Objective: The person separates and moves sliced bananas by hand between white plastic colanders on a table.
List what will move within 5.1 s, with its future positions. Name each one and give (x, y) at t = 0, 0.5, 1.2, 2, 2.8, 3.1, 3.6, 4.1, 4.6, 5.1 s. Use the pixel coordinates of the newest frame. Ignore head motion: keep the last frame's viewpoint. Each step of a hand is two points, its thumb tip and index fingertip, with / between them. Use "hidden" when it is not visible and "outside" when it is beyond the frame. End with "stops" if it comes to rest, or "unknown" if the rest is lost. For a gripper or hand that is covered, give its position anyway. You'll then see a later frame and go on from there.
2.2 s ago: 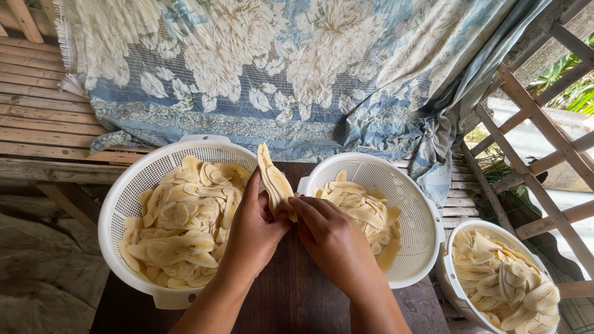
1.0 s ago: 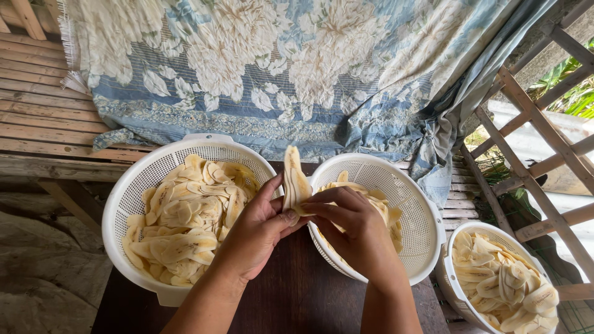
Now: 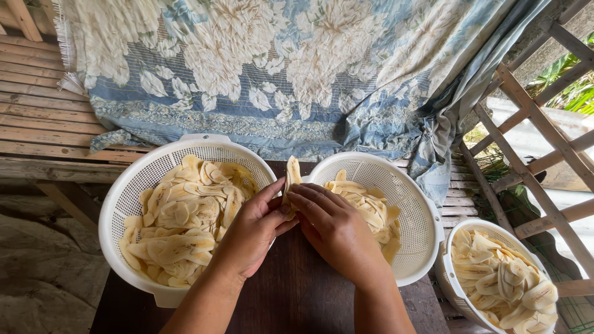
stack of banana slices: (292, 181) (306, 202) (294, 178) (297, 194) (282, 198) (298, 212) (369, 185) hidden hidden hidden
small stack of banana slices: hidden hidden hidden hidden hidden hidden hidden hidden (215, 159) (339, 174)
left hand: (284, 210)/(287, 181) (292, 218)/(303, 191) (277, 211)/(285, 174) (287, 207)/(292, 180) (266, 204)/(277, 192) (278, 210)/(289, 201) (227, 178)/(233, 166) (207, 190)/(227, 186) (205, 163)/(213, 158) (328, 203)/(335, 177)
right hand: (300, 221)/(291, 192) (382, 178)/(381, 163) (296, 215)/(292, 200) (364, 186)/(362, 174) (412, 175)/(409, 161) (316, 213)/(314, 183) (383, 189)/(376, 175) (394, 186)/(392, 172) (357, 194)/(351, 181) (341, 189)/(342, 172)

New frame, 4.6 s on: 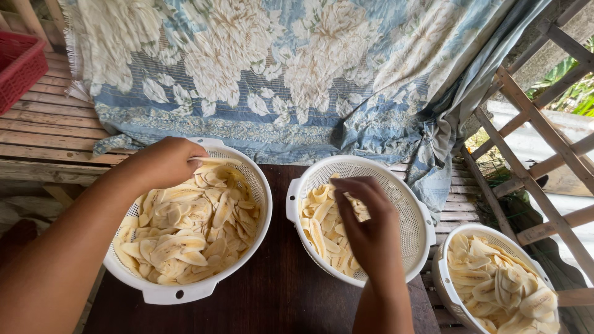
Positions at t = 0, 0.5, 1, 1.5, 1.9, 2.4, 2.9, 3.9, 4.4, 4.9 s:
small stack of banana slices: (206, 162) (321, 176) (323, 172) (325, 183) (270, 164) (317, 182) (314, 182) (314, 210) (361, 202) hidden
left hand: (195, 166)/(204, 162) (309, 204)/(317, 178) (313, 196)/(312, 180) (314, 200)/(311, 179) (258, 169)/(270, 156) (318, 211)/(317, 183) (312, 195)/(314, 179) (325, 211)/(323, 201) (190, 186)/(196, 174) (179, 197)/(163, 177)
right hand: (337, 194)/(331, 182) (323, 191)/(325, 173) (334, 191)/(326, 176) (328, 195)/(331, 175) (386, 189)/(381, 175) (312, 196)/(322, 174) (321, 193)/(319, 178) (338, 207)/(338, 185) (376, 198)/(371, 190) (365, 192)/(363, 183)

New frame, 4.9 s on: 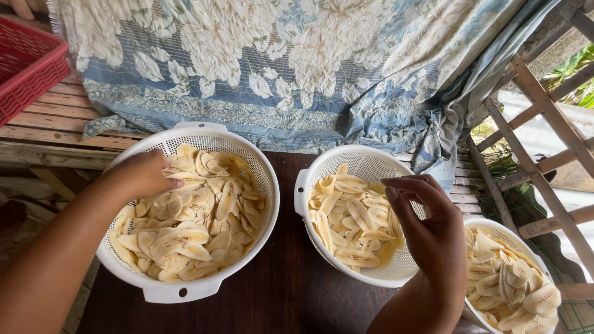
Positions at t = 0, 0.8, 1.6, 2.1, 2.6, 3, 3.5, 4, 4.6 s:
large bunch of banana slices: (170, 178) (175, 183) (240, 158) (287, 168) (294, 179) (300, 186) (299, 191) (299, 186) (290, 179)
left hand: (179, 187)/(162, 166) (172, 201)/(157, 179) (224, 131)/(241, 133) (281, 171)/(289, 149) (271, 173)/(284, 151) (271, 167)/(291, 155) (283, 175)/(294, 158) (281, 174)/(288, 153) (278, 171)/(282, 151)
right hand: (388, 192)/(385, 182) (383, 197)/(380, 183) (297, 229)/(294, 203) (301, 208)/(303, 179) (332, 185)/(330, 182) (415, 171)/(408, 164) (343, 200)/(337, 190) (371, 189)/(366, 175) (384, 192)/(377, 178)

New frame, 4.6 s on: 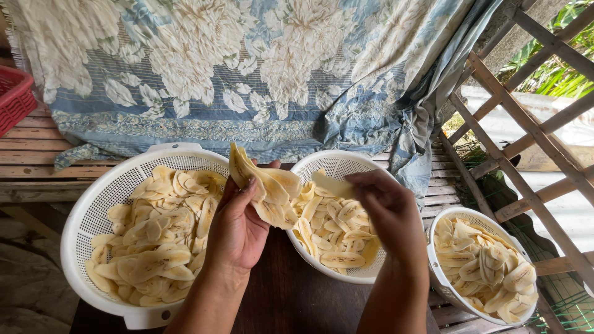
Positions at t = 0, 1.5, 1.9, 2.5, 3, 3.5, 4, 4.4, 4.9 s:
large bunch of banana slices: (265, 187) (280, 194) (278, 193) (285, 195) (277, 186) (282, 192) (300, 199) (285, 189) (284, 189)
left hand: (252, 181)/(257, 162) (273, 198)/(274, 167) (274, 202)/(275, 165) (270, 204)/(272, 167) (270, 197)/(270, 161) (275, 207)/(277, 164) (286, 205)/(292, 168) (279, 195)/(278, 164) (278, 199)/(278, 164)
right hand: (357, 191)/(350, 179) (342, 180)/(341, 167) (296, 211)/(284, 191) (360, 174)/(356, 161) (288, 221)/(281, 198) (301, 205)/(292, 192) (370, 169)/(374, 153) (296, 216)/(292, 190) (297, 208)/(288, 191)

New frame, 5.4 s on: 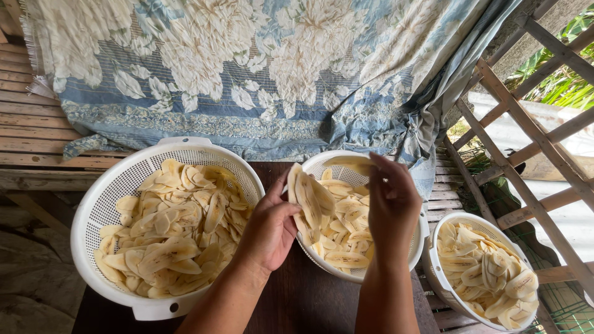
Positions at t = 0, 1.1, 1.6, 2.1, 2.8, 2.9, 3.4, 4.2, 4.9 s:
large bunch of banana slices: (308, 199) (276, 182) (291, 183) (295, 183) (300, 197) (289, 191) (285, 187) (298, 193) (286, 183)
left hand: (295, 205)/(297, 168) (264, 193)/(260, 153) (285, 210)/(284, 158) (293, 209)/(285, 160) (283, 193)/(297, 172) (270, 191)/(279, 165) (271, 196)/(280, 164) (286, 207)/(276, 167) (275, 204)/(266, 161)
right hand: (370, 171)/(368, 158) (347, 183)/(342, 170) (294, 209)/(290, 188) (300, 205)/(297, 187) (374, 170)/(375, 160) (361, 174)/(363, 163) (291, 223)/(285, 203) (366, 176)/(366, 166) (302, 220)/(293, 205)

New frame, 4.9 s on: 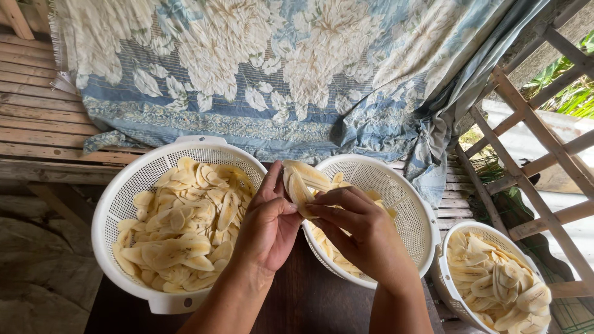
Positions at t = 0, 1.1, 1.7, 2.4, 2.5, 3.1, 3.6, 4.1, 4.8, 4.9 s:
large bunch of banana slices: (303, 186) (308, 188) (311, 187) (316, 186) (317, 184) (324, 191) (317, 188) stops
left hand: (291, 206)/(282, 163) (294, 203)/(288, 162) (308, 217)/(292, 162) (309, 213)/(295, 161) (314, 213)/(298, 161) (313, 215)/(304, 164) (303, 210)/(292, 156) (303, 215)/(295, 159) (313, 197)/(294, 162) (314, 198)/(291, 160)
right hand: (318, 222)/(310, 208) (321, 233)/(316, 210) (324, 225)/(317, 211) (328, 218)/(322, 200) (329, 215)/(324, 197) (357, 199)/(357, 185) (410, 183)/(407, 172) (323, 226)/(317, 212) (339, 210)/(334, 193) (333, 207)/(329, 189)

